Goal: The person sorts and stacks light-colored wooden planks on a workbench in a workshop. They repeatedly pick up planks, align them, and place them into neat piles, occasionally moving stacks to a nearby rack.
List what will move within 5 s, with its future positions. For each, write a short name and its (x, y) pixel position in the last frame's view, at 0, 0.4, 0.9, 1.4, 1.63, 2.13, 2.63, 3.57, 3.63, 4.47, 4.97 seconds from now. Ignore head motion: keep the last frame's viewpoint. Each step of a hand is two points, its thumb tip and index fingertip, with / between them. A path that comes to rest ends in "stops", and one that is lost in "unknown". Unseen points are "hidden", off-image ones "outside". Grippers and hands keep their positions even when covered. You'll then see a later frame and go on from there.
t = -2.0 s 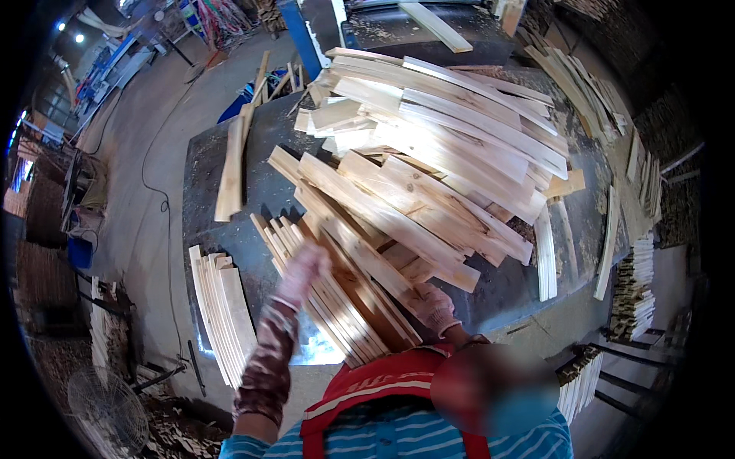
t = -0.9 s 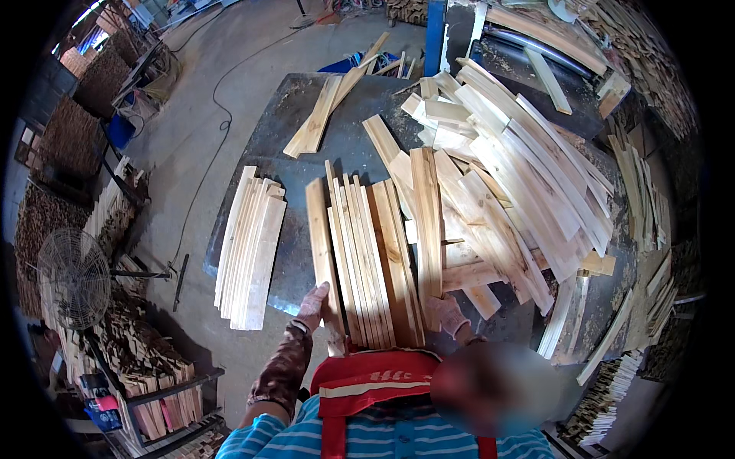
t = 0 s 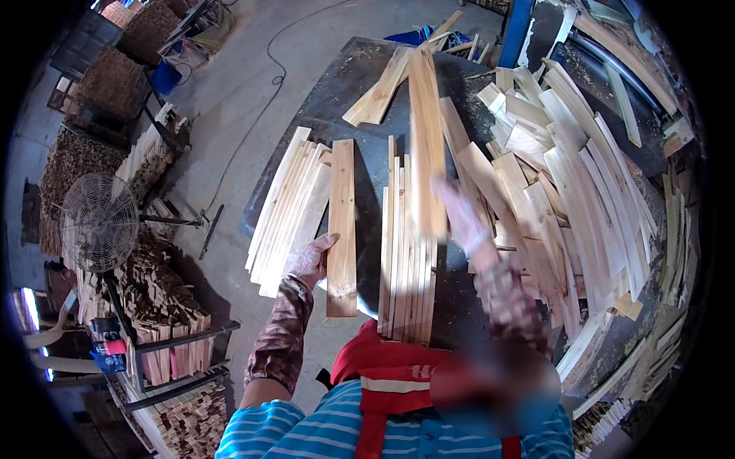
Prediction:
tan plank with small knots: (342, 227) (324, 221) (314, 205) (315, 210) (315, 212) stops
long golden plank: (426, 140) (407, 98) stops
pale wooden plank: hidden (460, 155) (464, 157) (358, 182) (322, 170) (340, 85) (340, 85) (340, 85) (340, 85) (387, 57) (370, 71)
plank with dark streaks: hidden hidden (551, 242) (548, 248) (541, 249) (464, 181) (361, 231) (403, 61) (405, 63) (386, 82) (386, 82)
yellowish wooden plank: hidden hidden hidden hidden hidden (522, 261) (491, 221) (517, 209) (512, 209) (493, 211) (503, 206)
left hand: (334, 238)/(342, 236) (321, 243)/(322, 241) (345, 218)/(341, 210) (382, 197)/(389, 191) (353, 163)/(359, 164) (458, 238)/(464, 238) (367, 263)/(361, 256) (349, 105)/(363, 100) (381, 93)/(376, 77) (385, 76)/(383, 57) (389, 251)/(378, 237)
right hand: (440, 188)/(431, 183) (480, 231)/(487, 206) (469, 218)/(477, 209) (532, 305)/(558, 297) (525, 328)/(543, 324) (436, 273)/(452, 259) (506, 274)/(526, 247) (482, 216)/(501, 186) (489, 235)/(511, 209) (512, 256)/(516, 237) (515, 276)/(539, 257)

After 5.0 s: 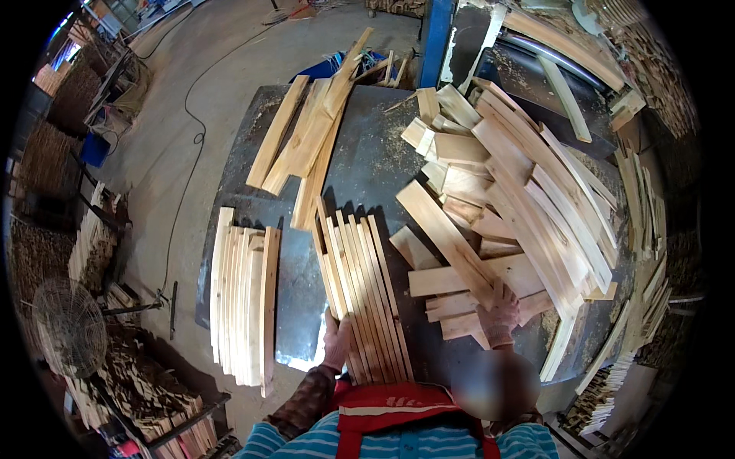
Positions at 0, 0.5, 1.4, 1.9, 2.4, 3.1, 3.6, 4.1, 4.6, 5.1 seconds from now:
yellowish wooden plank: (448, 241) (445, 277) (394, 294) (389, 302) (389, 302) (389, 302) hidden hidden hidden hidden
light brown plank: hidden (333, 328) (320, 340) (316, 323) (286, 333) stops
whitish wooden plank: hidden hidden hidden (571, 232) (557, 217) (381, 292) (344, 310) hidden hidden hidden
cream and tan plank: hidden hidden hidden hidden hidden (471, 213) (469, 248) (356, 255) (318, 300) hidden
two-tone wooden plank: hidden hidden hidden hidden hidden hidden hidden (528, 190) (497, 228) (431, 265)
smooth beige plank: hidden hidden hidden hidden hidden hidden hidden hidden (529, 245) (498, 290)
left hand: (344, 319)/(329, 306) (325, 312)/(327, 308) (314, 315)/(327, 315) (300, 310)/(314, 316) (324, 309)/(320, 304) (376, 297)/(385, 291) (332, 298)/(315, 292) (351, 311)/(352, 286) (325, 310)/(315, 291) (435, 303)/(443, 302)
right hand: (477, 305)/(497, 280) (465, 310)/(443, 310) (405, 362)/(416, 348) (536, 266)/(565, 249) (563, 256)/(584, 245) (461, 275)/(482, 260) (459, 284)/(449, 280) (549, 229)/(560, 212) (489, 294)/(515, 284) (502, 297)/(530, 283)

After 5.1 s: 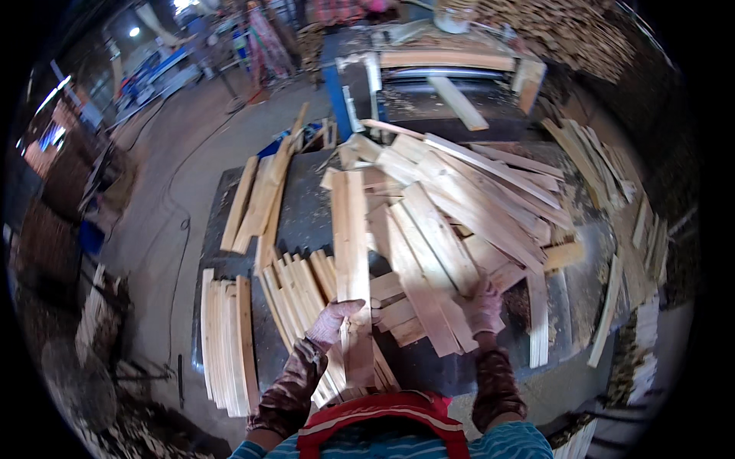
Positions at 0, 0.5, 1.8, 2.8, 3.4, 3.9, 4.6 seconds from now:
two-tone wooden plank: (351, 270) (329, 292) (347, 315) (354, 316) (334, 311) hidden hidden
smooth beige plank: (423, 281) (400, 284) (381, 270) (262, 172) stops
left hand: (360, 300)/(375, 302) (309, 288)/(344, 289) (364, 301)/(369, 295) (376, 339)/(376, 344) (380, 360)/(377, 348) (355, 253)/(358, 244) (374, 229)/(378, 225)
right hand: (454, 297)/(480, 276) (428, 320)/(427, 319) (403, 310)/(401, 307) (426, 349)/(417, 332) (429, 353)/(417, 342) (439, 370)/(424, 358) (482, 336)/(478, 328)

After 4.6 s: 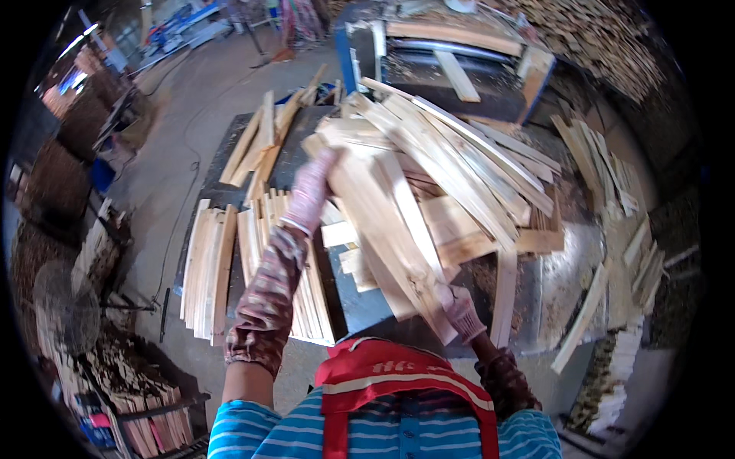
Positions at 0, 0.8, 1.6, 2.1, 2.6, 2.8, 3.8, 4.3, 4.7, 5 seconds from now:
wide plank with large knot: (379, 235) (370, 259) (352, 229) (299, 183) (297, 132) stops
pale cream plank: (403, 231) (403, 231) (403, 231) (403, 231) (359, 221) (343, 239) (228, 270) (226, 275) (220, 278) (220, 278)
pinkish tan plank: hidden hidden (376, 242) (373, 242) (373, 247) (381, 253) (334, 258) stops
white-faced plank: (420, 223) (420, 223) (420, 223) (420, 223) (420, 223) (420, 223) (367, 238) (345, 232) (325, 229) (277, 238)
left hand: (339, 156)/(349, 159) (302, 168)/(315, 172) (344, 259)/(354, 261) (296, 199)/(299, 197) (368, 255)/(367, 246) (349, 258)/(361, 255) (230, 291)/(225, 287) (225, 296)/(213, 297) (264, 265)/(250, 250) (283, 251)/(290, 252)
right hand: (439, 296)/(438, 289) (426, 312)/(424, 321) (356, 273)/(353, 284) (400, 270)/(413, 261) (381, 290)/(390, 284) (401, 276)/(421, 260) (389, 304)/(406, 273) (379, 278)/(359, 275) (353, 291)/(343, 283) (339, 283)/(343, 271)

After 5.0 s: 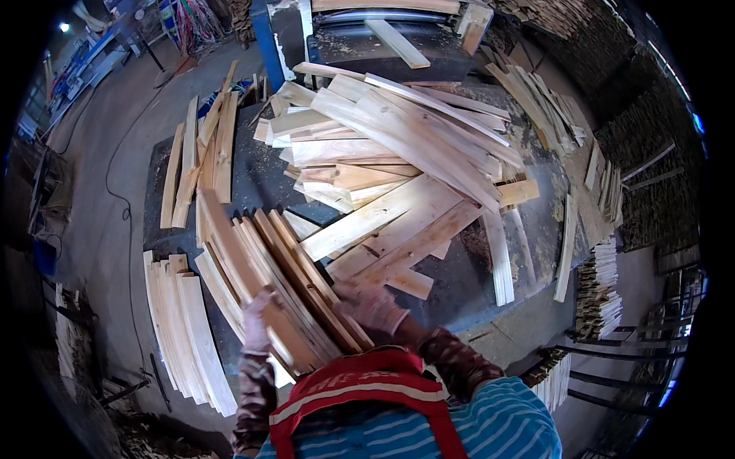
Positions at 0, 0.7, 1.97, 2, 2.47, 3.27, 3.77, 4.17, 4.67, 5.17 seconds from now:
white-faced plank: (250, 281) (230, 288) hidden hidden hidden hidden hidden hidden hidden hidden
yellowish plank with knot: hidden hidden (318, 239) (319, 242) (221, 320) (199, 324) (204, 333) (211, 347) hidden hidden
pale pink plank: hidden hidden hidden hidden hidden (374, 204) (365, 204) (299, 233) (223, 319) (219, 310)
pinkish plank with knot: hidden hidden (432, 167) (432, 167) (408, 163) (427, 155) (423, 172) (423, 172) (413, 163) (446, 245)
left hand: (263, 293)/(269, 289) (248, 322)/(240, 323) (331, 276)/(330, 258) (329, 280)/(328, 262) (235, 336)/(238, 323) (214, 354)/(215, 360) (207, 353)/(192, 354) (316, 297)/(311, 274) (240, 357)/(236, 346) (251, 333)/(248, 331)
right hand: (340, 305)/(336, 289) (410, 212)/(406, 198) (343, 251)/(344, 238) (349, 251)/(352, 234) (440, 228)/(455, 205) (450, 219)/(470, 184) (361, 245)/(385, 211) (307, 274)/(320, 249) (430, 203)/(441, 175) (433, 237)/(459, 218)

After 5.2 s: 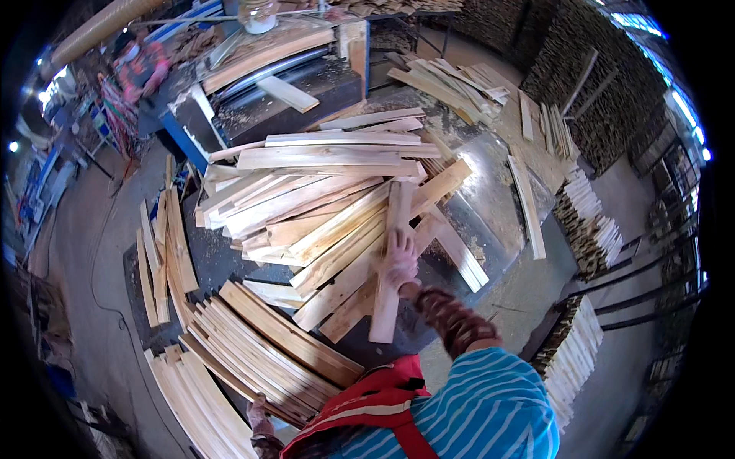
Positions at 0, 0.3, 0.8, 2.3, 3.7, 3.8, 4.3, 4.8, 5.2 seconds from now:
pinkish plank with knot: (393, 258) (387, 267) (479, 255) (459, 259) hidden hidden hidden hidden hidden
light tan plank: hidden hidden hidden (361, 270) (161, 302) (136, 269) (123, 296) stops
thin cream plank: hidden hidden hidden hidden hidden hidden (263, 272) (257, 359) (239, 377)
left hand: (258, 396)/(256, 395) (245, 395)/(242, 391) (254, 387)/(239, 388) (364, 374)/(346, 366) (208, 331)/(195, 325) (158, 297)/(141, 292) (303, 361)/(295, 344) (297, 387)/(278, 362) (285, 398)/(283, 381)
right hand: (379, 255)/(396, 229) (373, 281)/(400, 258) (470, 266)/(486, 247) (390, 253)/(376, 243) (318, 320)/(303, 304) (316, 317)/(301, 301) (302, 304)/(292, 292) (242, 351)/(246, 347) (265, 354)/(259, 351)

